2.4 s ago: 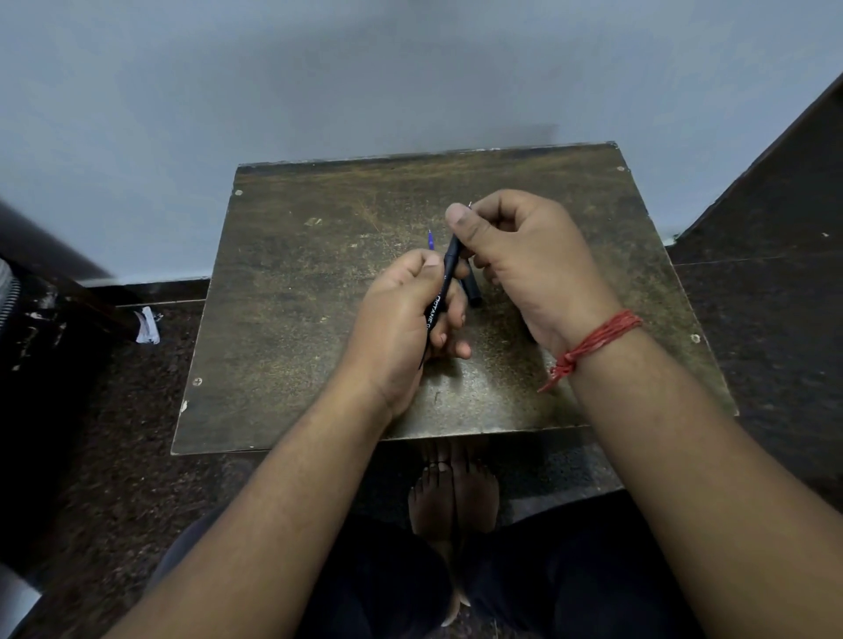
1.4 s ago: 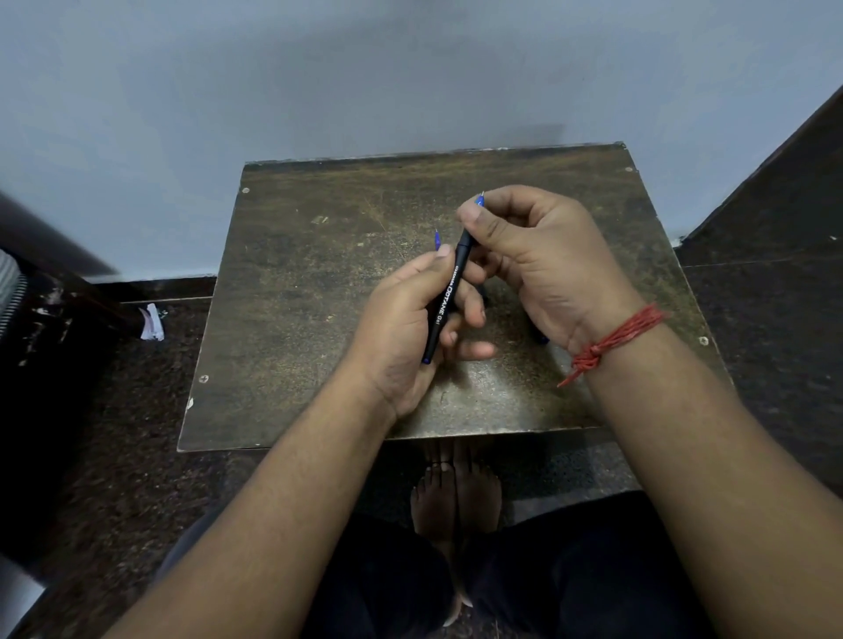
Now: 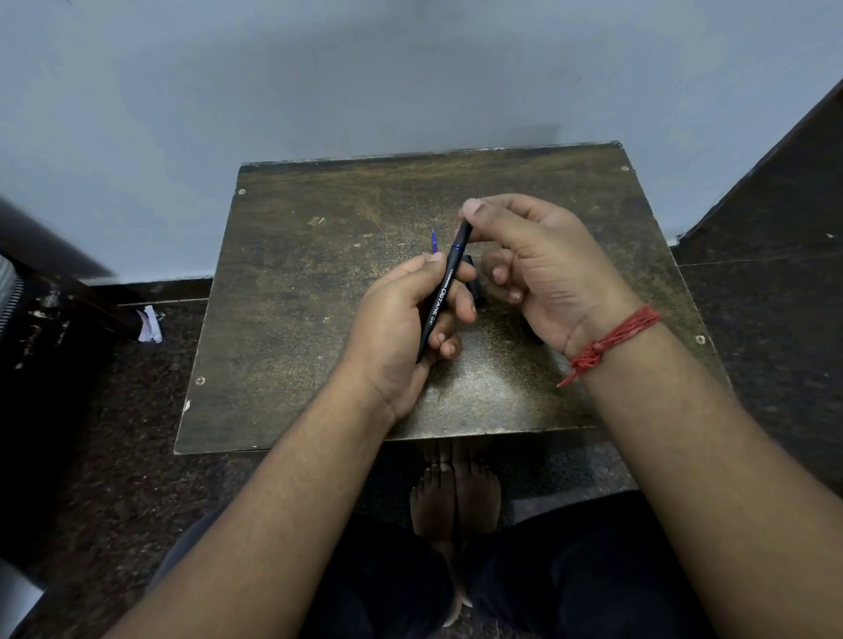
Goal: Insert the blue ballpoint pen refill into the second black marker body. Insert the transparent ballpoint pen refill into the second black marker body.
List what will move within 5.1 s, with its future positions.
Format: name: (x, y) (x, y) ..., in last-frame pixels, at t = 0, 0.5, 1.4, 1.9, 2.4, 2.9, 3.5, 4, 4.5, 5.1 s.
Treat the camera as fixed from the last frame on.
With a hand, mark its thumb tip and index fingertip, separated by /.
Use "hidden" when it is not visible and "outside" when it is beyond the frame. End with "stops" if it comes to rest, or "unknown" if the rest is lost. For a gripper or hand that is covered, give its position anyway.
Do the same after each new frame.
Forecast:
black pen barrel with white lettering: (436, 304) (436, 304) (437, 302) (436, 300) (440, 301) (448, 305) (422, 289) (423, 288) (437, 292) (452, 297)
black pen grip section with blue tip: (464, 229) (464, 228) (465, 225) (463, 226) (473, 226) (552, 174) (494, 251) (495, 274) stops
blue pen refill: hidden hidden hidden hidden hidden (484, 241) (437, 221) (437, 222) (453, 237) (537, 208)
left hand: (443, 257)/(473, 273) (441, 257)/(472, 271) (441, 258)/(472, 272) (441, 258)/(471, 273) (447, 262)/(475, 264) (455, 268)/(483, 259) (418, 251)/(447, 240) (418, 251)/(447, 240) (437, 256)/(448, 272) (452, 260)/(470, 283)
right hand: (468, 212)/(466, 220) (469, 212)/(467, 219) (474, 228)/(476, 213) (467, 223)/(480, 214) (469, 219)/(477, 215) (554, 170)/(560, 167) (483, 241)/(498, 236) (490, 213)/(495, 221) (448, 225)/(455, 248) (554, 179)/(552, 192)

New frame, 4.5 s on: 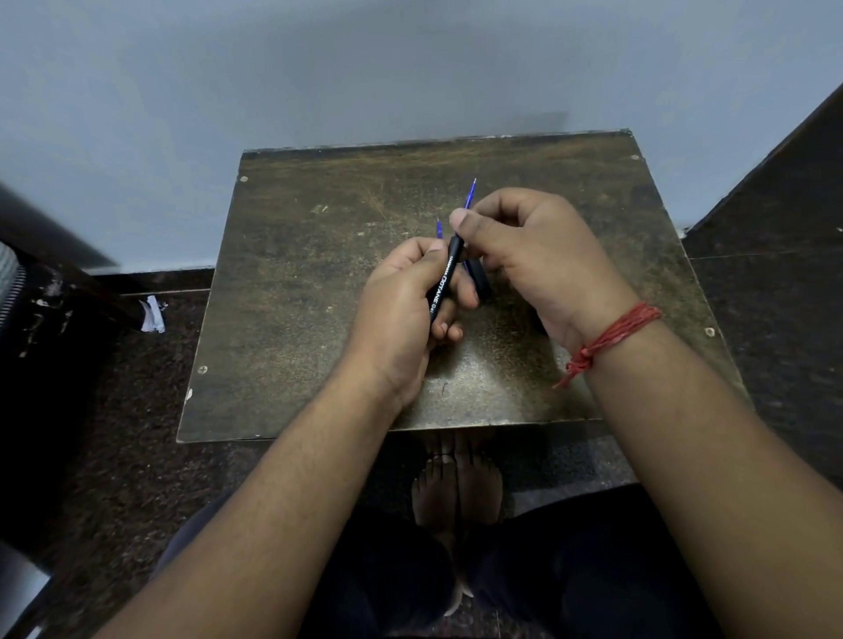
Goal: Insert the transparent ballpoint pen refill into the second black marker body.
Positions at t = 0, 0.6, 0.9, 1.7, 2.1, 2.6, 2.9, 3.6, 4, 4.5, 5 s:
black pen barrel with white lettering: (443, 282) (458, 286) (449, 285) (448, 285) (426, 272) (381, 263) (378, 260) (403, 265) (413, 263) (439, 279) (443, 280)
blue pen refill: (462, 221) (550, 191) (614, 204) (595, 259) (580, 253) (580, 253) (580, 253) (580, 253) (580, 253) hidden hidden
blue pen refill with transparent end: (439, 231) (439, 231) (439, 231) (439, 231) (439, 231) (439, 231) (428, 260) (438, 230) (457, 222) (513, 186) (499, 182)
left hand: (443, 245)/(454, 261) (458, 249)/(476, 272) (448, 248)/(465, 266) (447, 247)/(465, 264) (421, 237)/(445, 253) (373, 227)/(393, 228) (371, 227)/(387, 227) (395, 241)/(424, 237) (406, 235)/(438, 233) (435, 246)/(463, 255) (440, 245)/(470, 259)
right hand: (455, 213)/(461, 237) (563, 166)/(562, 179) (605, 170)/(599, 172) (584, 223)/(587, 226) (583, 181)/(584, 190) (425, 269)/(448, 263) (447, 274)/(445, 272) (428, 250)/(447, 264) (447, 236)/(459, 253) (501, 196)/(511, 198) (487, 201)/(494, 210)

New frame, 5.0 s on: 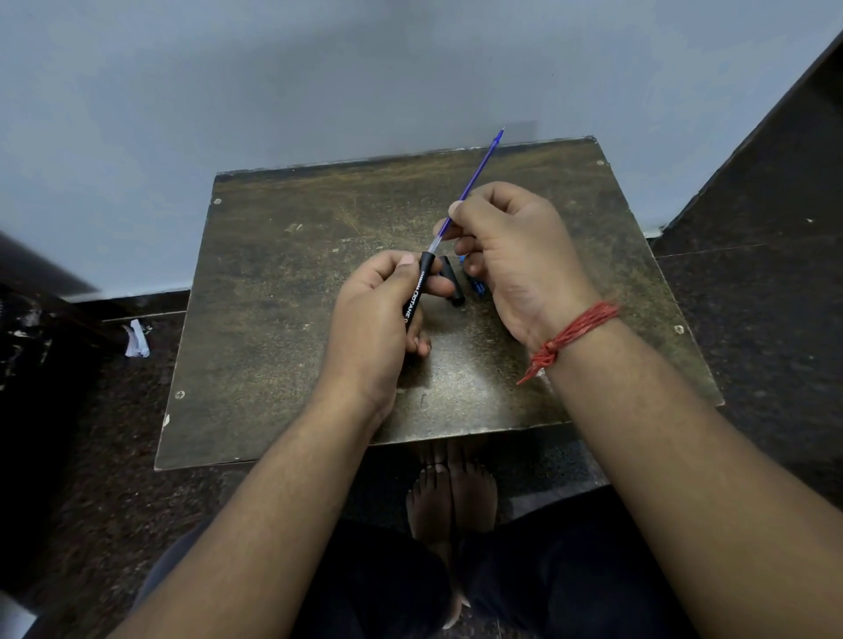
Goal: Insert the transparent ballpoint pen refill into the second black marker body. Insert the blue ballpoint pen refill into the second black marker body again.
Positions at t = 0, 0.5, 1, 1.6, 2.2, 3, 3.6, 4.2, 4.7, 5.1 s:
black pen grip section with blue tip: (474, 278) (474, 278) (474, 278) (474, 278) (461, 214) (489, 184) (444, 221) (433, 227) (438, 227) (445, 231)
blue pen refill with transparent end: (464, 195) (426, 219) (431, 228) (422, 231) (421, 230) (448, 238) hidden hidden hidden hidden
right hand: (454, 213)/(460, 222) (437, 196)/(437, 222) (423, 203)/(423, 238) (487, 205)/(491, 218) (460, 207)/(466, 221) (491, 186)/(490, 173) (453, 218)/(436, 201) (439, 225)/(433, 202) (440, 200)/(443, 214) (430, 212)/(452, 221)

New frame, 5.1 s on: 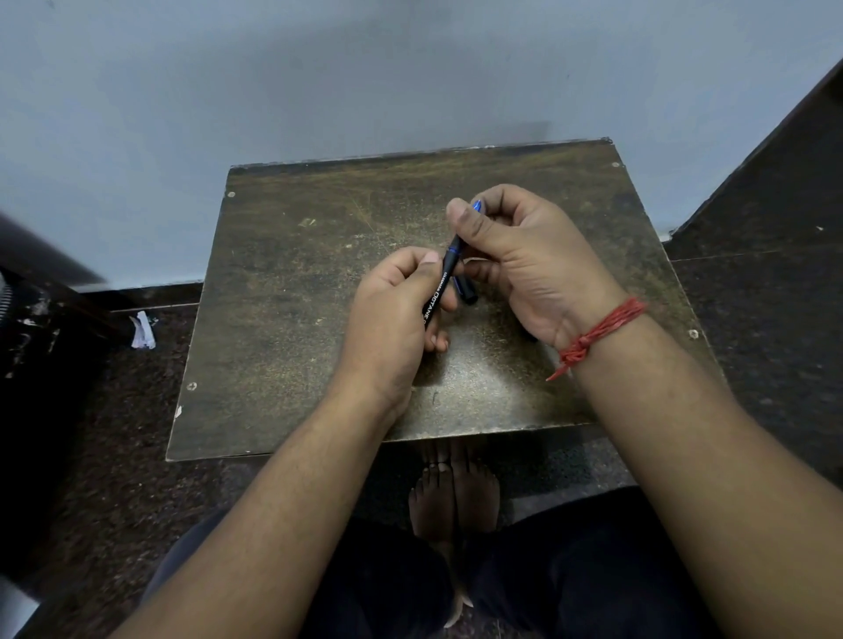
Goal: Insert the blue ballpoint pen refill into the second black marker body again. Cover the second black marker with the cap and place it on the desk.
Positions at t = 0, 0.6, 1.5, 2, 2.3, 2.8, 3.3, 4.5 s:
black pen barrel with white lettering: (437, 291) (434, 290) (430, 287) (429, 289) (435, 288) (431, 298) (437, 297) (416, 290)
black pen grip section with blue tip: (465, 229) (460, 228) (453, 224) (452, 224) (457, 226) (455, 221) (460, 230) (433, 228)
black pen cap with blue clip: (465, 283) (465, 283) (465, 283) (465, 283) (465, 283) (465, 283) (465, 283) (493, 202)
left hand: (433, 261)/(452, 273) (433, 260)/(449, 277) (428, 255)/(449, 266) (429, 252)/(449, 268) (434, 252)/(451, 273) (437, 249)/(453, 278) (438, 250)/(455, 280) (414, 260)/(444, 261)
right hand: (448, 210)/(470, 220) (446, 204)/(458, 205) (455, 213)/(451, 200) (457, 212)/(445, 211) (449, 210)/(461, 217) (455, 213)/(437, 217) (452, 217)/(453, 231) (485, 198)/(491, 198)

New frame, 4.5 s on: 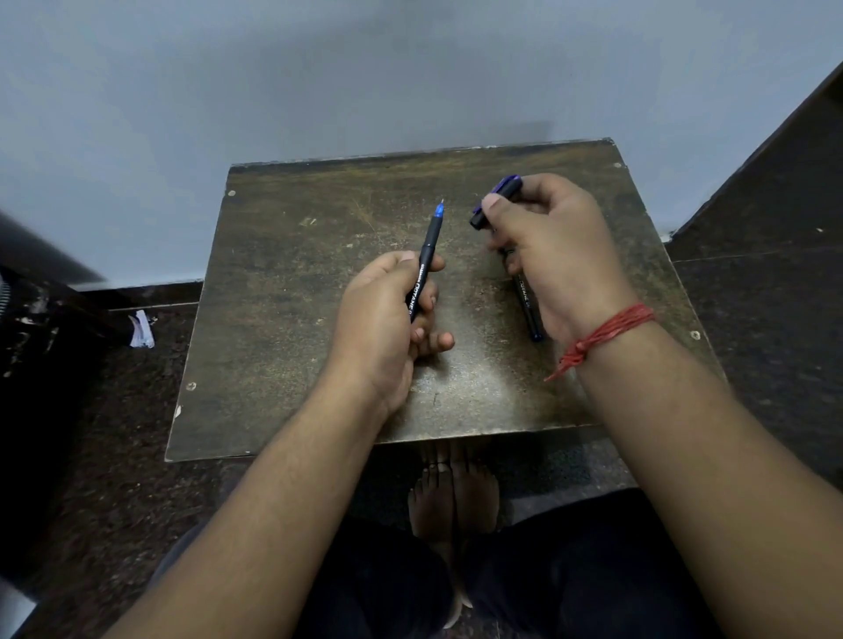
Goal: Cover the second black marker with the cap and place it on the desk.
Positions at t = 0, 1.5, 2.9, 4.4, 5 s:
black pen barrel with white lettering: (418, 290) (427, 285) (404, 310) stops
blue pen refill: hidden (564, 255) hidden (505, 244) (478, 243)
black pen cap with blue clip: (495, 202) (441, 215) (389, 240) stops
capped black pen: (524, 292) hidden (515, 268) (414, 285) (414, 285)
blue pen refill: hidden (557, 252) hidden (500, 246) (474, 245)
left hand: (415, 259)/(445, 261) (418, 250)/(441, 270) (413, 264)/(385, 211) (386, 248)/(344, 191) (394, 255)/(353, 202)
right hand: (487, 198)/(493, 197) (430, 224)/(454, 204) (499, 241)/(527, 218) (518, 264)/(516, 248) (493, 263)/(489, 249)

